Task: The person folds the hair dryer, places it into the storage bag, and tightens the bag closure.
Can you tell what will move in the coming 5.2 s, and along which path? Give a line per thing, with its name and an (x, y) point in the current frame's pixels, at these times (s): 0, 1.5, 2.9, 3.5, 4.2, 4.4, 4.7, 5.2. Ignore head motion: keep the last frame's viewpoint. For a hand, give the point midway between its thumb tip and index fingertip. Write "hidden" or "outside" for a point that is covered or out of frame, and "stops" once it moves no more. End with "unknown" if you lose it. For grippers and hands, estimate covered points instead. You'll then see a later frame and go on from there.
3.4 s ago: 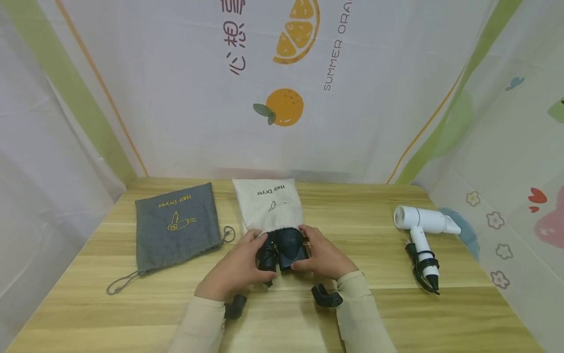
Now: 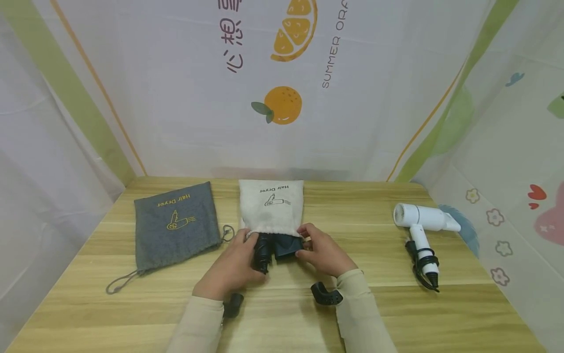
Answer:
left hand: (259, 254) (260, 246) stops
right hand: (292, 244) (296, 240) (296, 242) (296, 242) (297, 240) (297, 240) (297, 238) (295, 232)

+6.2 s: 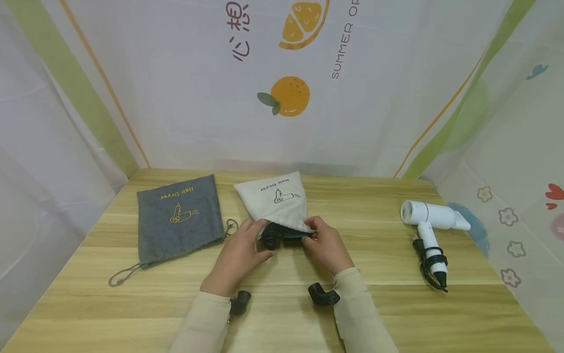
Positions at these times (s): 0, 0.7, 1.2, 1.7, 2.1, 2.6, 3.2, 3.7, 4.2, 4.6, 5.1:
beige drawstring bag: (276, 201) (277, 202) (277, 203) (278, 206) (280, 210) (278, 210) (279, 214) stops
left hand: (267, 238) (267, 235) (267, 234) (269, 238) (265, 237) (265, 239) (255, 239) (249, 245) (245, 250) (238, 257) (236, 251)
right hand: (300, 231) (303, 231) (304, 230) (305, 230) (301, 232) (303, 231) (309, 245) (309, 244) (312, 247) (319, 244) (321, 244)

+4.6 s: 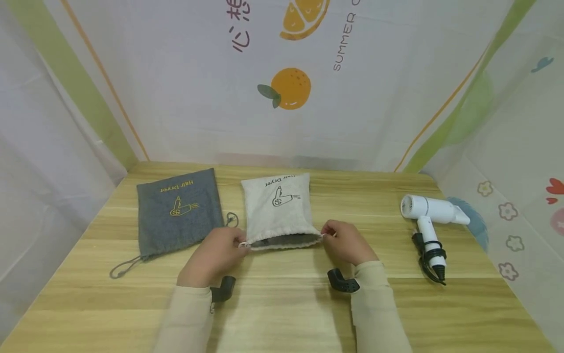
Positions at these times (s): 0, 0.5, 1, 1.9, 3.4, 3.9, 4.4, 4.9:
left hand: (238, 251) (236, 245) (221, 260) (209, 249) (187, 250) (177, 248) (167, 244) (165, 243)
right hand: (319, 239) (321, 239) (334, 244) (343, 240) (364, 242) (371, 240) (379, 238) (384, 239)

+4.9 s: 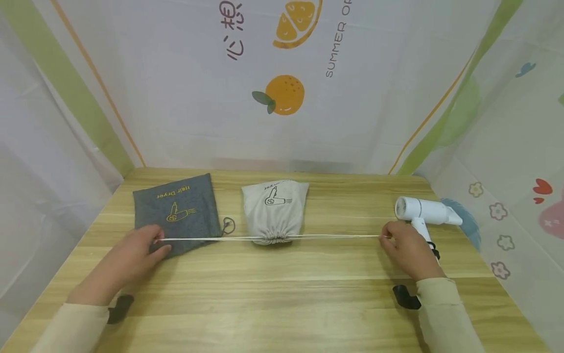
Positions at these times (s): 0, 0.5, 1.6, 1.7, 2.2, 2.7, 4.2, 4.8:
left hand: (161, 248) (180, 252) (169, 238) (171, 240) (173, 244) (173, 240) stops
right hand: (379, 240) (365, 243) (403, 235) (405, 234) (413, 232) (419, 231) (409, 248) (412, 249)

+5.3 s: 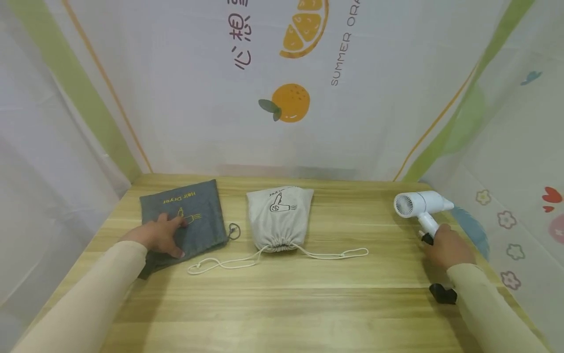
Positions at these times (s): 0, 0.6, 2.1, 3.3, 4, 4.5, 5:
white hair dryer: (427, 221) (426, 213) (425, 224) (406, 221) (393, 220) (383, 222) (373, 223)
right hand: (431, 242) (437, 233) (439, 237) (417, 234) (404, 232) (394, 232) (384, 231)

